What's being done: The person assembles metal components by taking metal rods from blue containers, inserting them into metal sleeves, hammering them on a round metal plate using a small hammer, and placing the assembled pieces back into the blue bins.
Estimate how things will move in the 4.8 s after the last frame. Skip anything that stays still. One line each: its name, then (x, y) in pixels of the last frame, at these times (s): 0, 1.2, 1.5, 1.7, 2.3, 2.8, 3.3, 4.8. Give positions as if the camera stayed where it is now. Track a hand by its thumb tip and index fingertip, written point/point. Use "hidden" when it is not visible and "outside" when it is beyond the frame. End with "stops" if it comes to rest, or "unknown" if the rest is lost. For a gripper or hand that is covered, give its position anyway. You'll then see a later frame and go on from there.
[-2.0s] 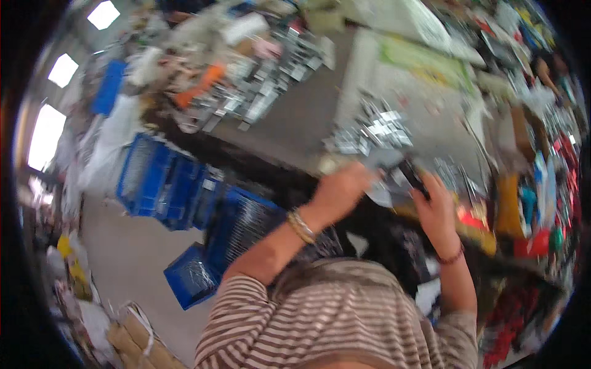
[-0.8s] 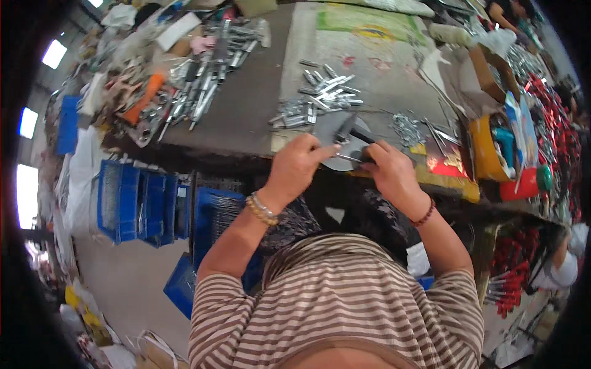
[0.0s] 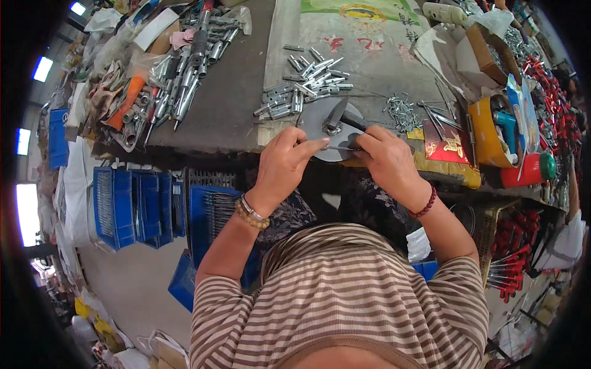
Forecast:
small dark-handled hammer: (360, 126) (358, 149) (358, 129) (357, 127) (362, 140) (361, 123) stops
metal sleeve with attached thin rod: (333, 148) (326, 147) (330, 147) (330, 148) (326, 148) (326, 148) (324, 158) hidden
left hand: (311, 152)/(326, 140) (313, 153)/(312, 146) (312, 152)/(312, 145) (313, 153)/(312, 144) (308, 153)/(305, 147) (307, 152)/(308, 145) (305, 159)/(297, 138) (208, 192)/(203, 195)
right hand: (361, 152)/(361, 144) (372, 166)/(356, 149) (367, 144)/(361, 125) (362, 151)/(357, 133) (370, 161)/(361, 146) (363, 152)/(357, 143) (336, 191)/(340, 181) (354, 156)/(352, 147)

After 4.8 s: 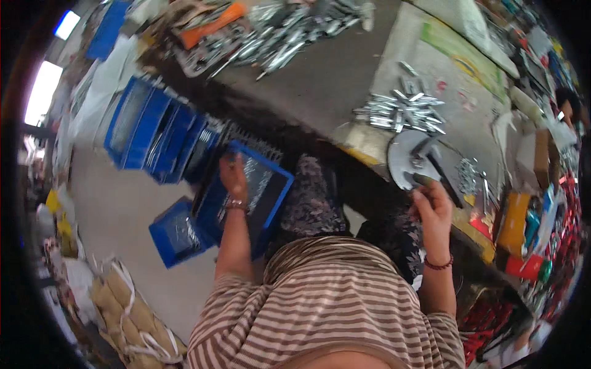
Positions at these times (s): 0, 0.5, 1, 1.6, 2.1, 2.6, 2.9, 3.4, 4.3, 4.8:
short silver metal sleeve: hidden hidden (381, 134) (386, 164) (389, 170) (389, 167) (388, 170) (388, 169) (396, 172) (395, 172)
thin metal rod: hidden hidden hidden (469, 176) (409, 179) (407, 178) (404, 179) (410, 184) (417, 184) (417, 185)
left hand: (241, 156)/(234, 156) (350, 115)/(358, 101) (379, 133)/(381, 120) (383, 167)/(386, 159) (384, 170)/(388, 162) (382, 171)/(388, 164) (380, 172)/(387, 165) (381, 171)/(387, 165) (386, 172)/(393, 165) (389, 175)/(392, 168)
right hand: (415, 193)/(416, 183) (415, 203)/(414, 195) (481, 187)/(487, 186) (468, 188)/(473, 184) (417, 189)/(422, 185) (414, 191)/(417, 182) (410, 192)/(412, 187) (477, 204)/(481, 203) (408, 183)/(416, 175) (405, 180)/(412, 173)

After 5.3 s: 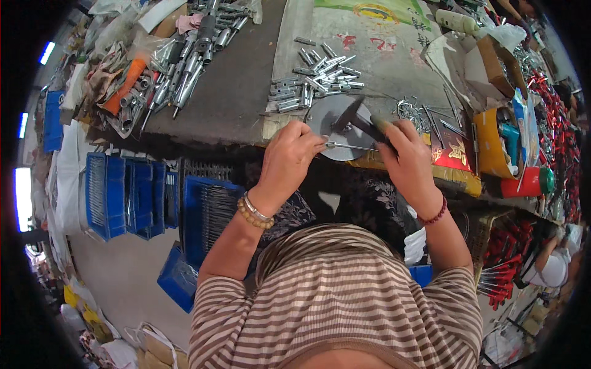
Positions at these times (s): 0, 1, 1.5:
small dark-handled hammer: (370, 130) (363, 149) (357, 163)
right hand: (384, 144)/(379, 126) (382, 165)/(372, 154) (371, 176)/(352, 155)

